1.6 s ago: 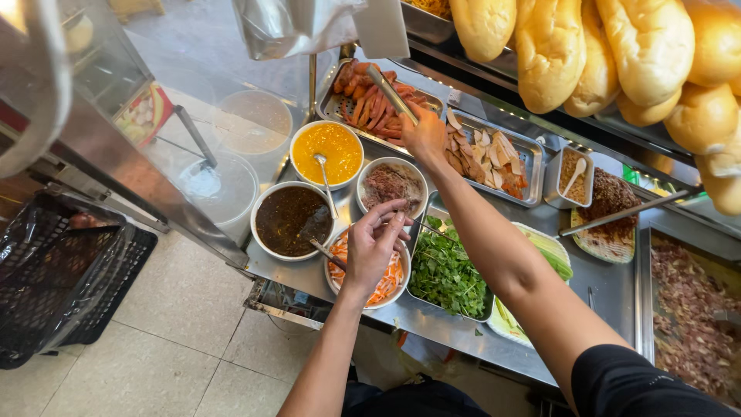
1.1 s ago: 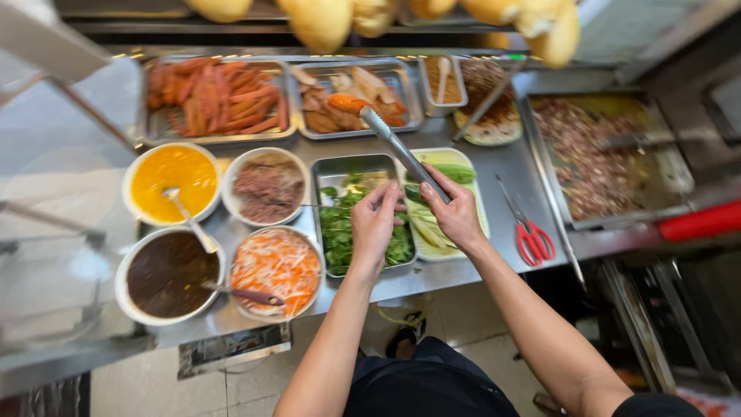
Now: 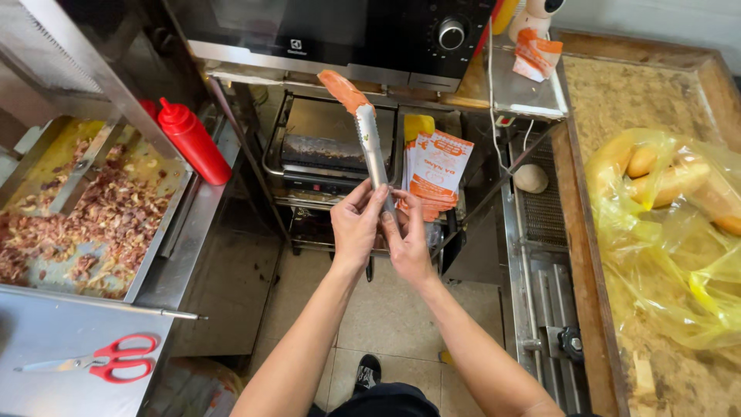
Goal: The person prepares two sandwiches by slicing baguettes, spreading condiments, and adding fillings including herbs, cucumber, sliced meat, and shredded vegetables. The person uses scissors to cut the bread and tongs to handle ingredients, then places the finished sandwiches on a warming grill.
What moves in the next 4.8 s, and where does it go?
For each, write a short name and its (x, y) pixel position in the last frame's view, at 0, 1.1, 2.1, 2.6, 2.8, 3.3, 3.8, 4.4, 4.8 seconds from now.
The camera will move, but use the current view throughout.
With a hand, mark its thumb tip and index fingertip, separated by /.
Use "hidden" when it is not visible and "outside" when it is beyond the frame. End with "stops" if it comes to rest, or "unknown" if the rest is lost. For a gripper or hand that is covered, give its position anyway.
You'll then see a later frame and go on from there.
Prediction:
metal tongs: (375, 162) (388, 228) (349, 35) (345, 41) (343, 62) (312, 233) (311, 213) (375, 218) (534, 239)
piece of red sausage: (343, 89) (389, 147) outside outside outside hidden hidden hidden hidden
black microwave door: (301, 29) (274, 33) (182, 65) (182, 65) (182, 65) (265, 85) (278, 36) (307, 67) (307, 67)
left hand: (384, 189)/(381, 177) (377, 238)/(384, 228) (349, 26)/(356, 39) (346, 40)/(356, 57) (345, 111)/(353, 109) (308, 227)/(316, 230) (305, 213)/(316, 212) (374, 219)/(384, 220) (531, 241)/(540, 249)
right hand: (386, 216)/(392, 194) (416, 61)/(447, 26) (364, 73)/(376, 37) (365, 76)/(365, 48) (293, 102)/(315, 32) (314, 107)/(353, 63) (338, 68)/(382, 22) (384, 199)/(400, 172) (535, 254)/(543, 233)

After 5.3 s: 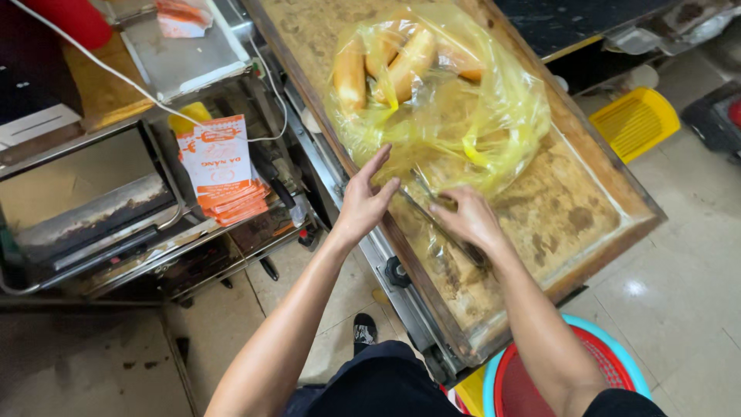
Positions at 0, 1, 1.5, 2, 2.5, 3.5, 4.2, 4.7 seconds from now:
metal tongs: (440, 220) (465, 246) (465, 246) (465, 246) hidden hidden hidden hidden
round microwave timer knob: outside outside outside (58, 139) hidden hidden hidden hidden
baguette: (406, 66) (422, 66) (221, 262) outside outside outside outside outside
left hand: (395, 179)/(388, 145) (375, 150)/(343, 120) (252, 285)/(220, 239) outside outside outside outside outside
right hand: (431, 208)/(439, 194) (438, 54)/(447, 53) (221, 163)/(217, 158) (35, 137)/(61, 119) outside outside outside outside

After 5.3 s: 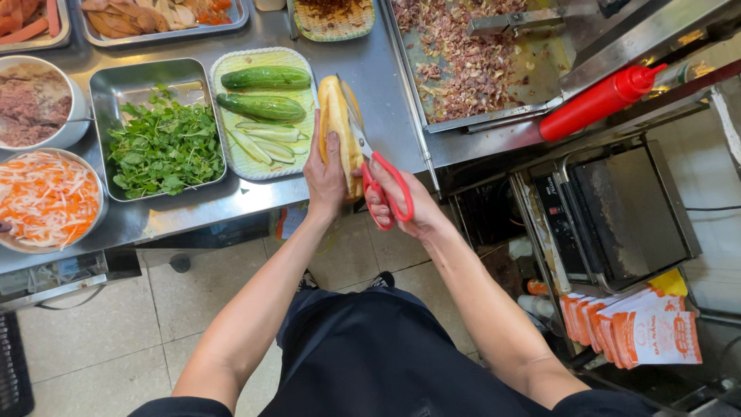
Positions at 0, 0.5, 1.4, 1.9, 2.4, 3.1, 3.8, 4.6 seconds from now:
baguette: (339, 133) (347, 138) (573, 212) (580, 193) (547, 152) (245, 227) (35, 214) outside
red-handled scissors: (373, 162) (382, 146) (368, 135) stops
left hand: (333, 137)/(318, 114) (343, 140)/(343, 129) (572, 200)/(566, 203) (580, 194)/(564, 177) (546, 164)/(529, 136) (226, 250)/(234, 228) (38, 244)/outside outside
right hand: (374, 162)/(354, 176) (381, 167)/(388, 148) (566, 224)/(555, 220) (565, 215)/(559, 210) (566, 164)/(556, 144) (269, 211)/(248, 180) (57, 210)/outside outside

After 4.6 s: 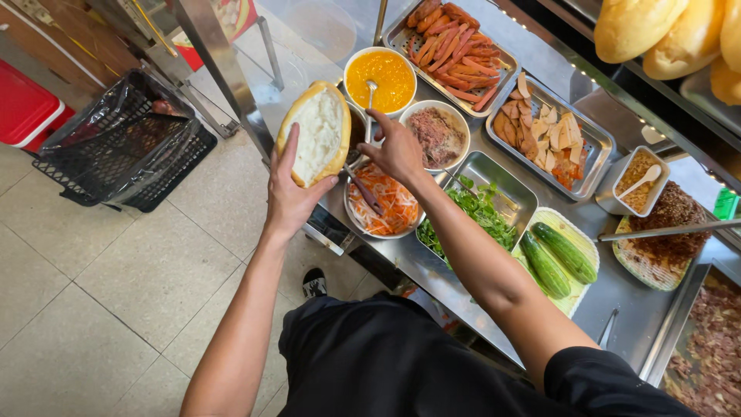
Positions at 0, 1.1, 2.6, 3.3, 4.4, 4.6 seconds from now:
baguette: (315, 133) (316, 132) (316, 111) (311, 120) (354, 110) (434, 166)
long metal spoon: (369, 110) (392, 106) (387, 92) (379, 103) (358, 87) (358, 87)
left hand: (334, 182)/(293, 122) (338, 177)/(297, 114) (326, 164)/(297, 92) (325, 167)/(292, 97) (349, 171)/(332, 90) (408, 222)/(417, 142)
right hand: (365, 148)/(370, 116) (428, 112)/(415, 110) (417, 106)/(410, 102) (419, 109)/(404, 111) (404, 135)/(408, 121) (509, 216)/(510, 202)

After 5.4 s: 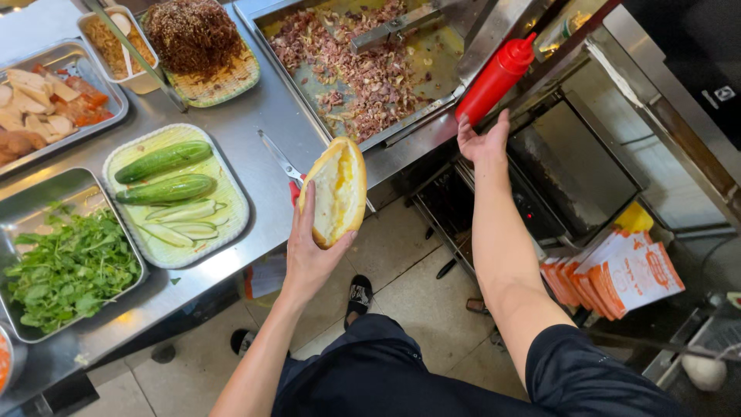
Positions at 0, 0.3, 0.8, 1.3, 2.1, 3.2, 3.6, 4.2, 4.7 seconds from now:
baguette: (335, 192) (340, 183) (308, 171) (272, 179) (299, 147) (479, 172) (615, 259) outside (695, 338)
red squeeze bottle: (496, 80) (500, 77) (456, 121) (368, 147) (432, 114) (480, 76) stops
left hand: (352, 235)/(306, 180) (360, 221)/(313, 173) (336, 207)/(280, 164) (306, 214)/(240, 177) (329, 186)/(260, 144) (474, 210)/(461, 146) (596, 294)/(604, 231) outside (676, 372)/(683, 308)
right hand: (510, 106)/(466, 113) (511, 78)/(467, 89) (418, 151)/(443, 102) (331, 168)/(351, 133) (458, 107)/(440, 106) (555, 174)/(537, 166) (714, 311)/(698, 297) outside outside

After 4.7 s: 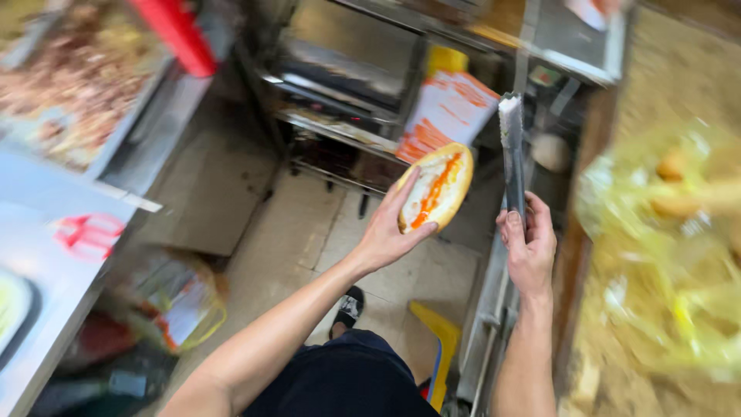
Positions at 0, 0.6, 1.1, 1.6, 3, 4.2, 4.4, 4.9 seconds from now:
metal tongs: (513, 162) outside outside outside outside outside outside outside
baguette: (434, 189) outside outside outside outside outside outside outside
left hand: (433, 226)/(416, 168) outside outside outside outside outside outside outside
right hand: (510, 215)/(520, 194) (7, 372)/outside outside outside outside outside outside outside

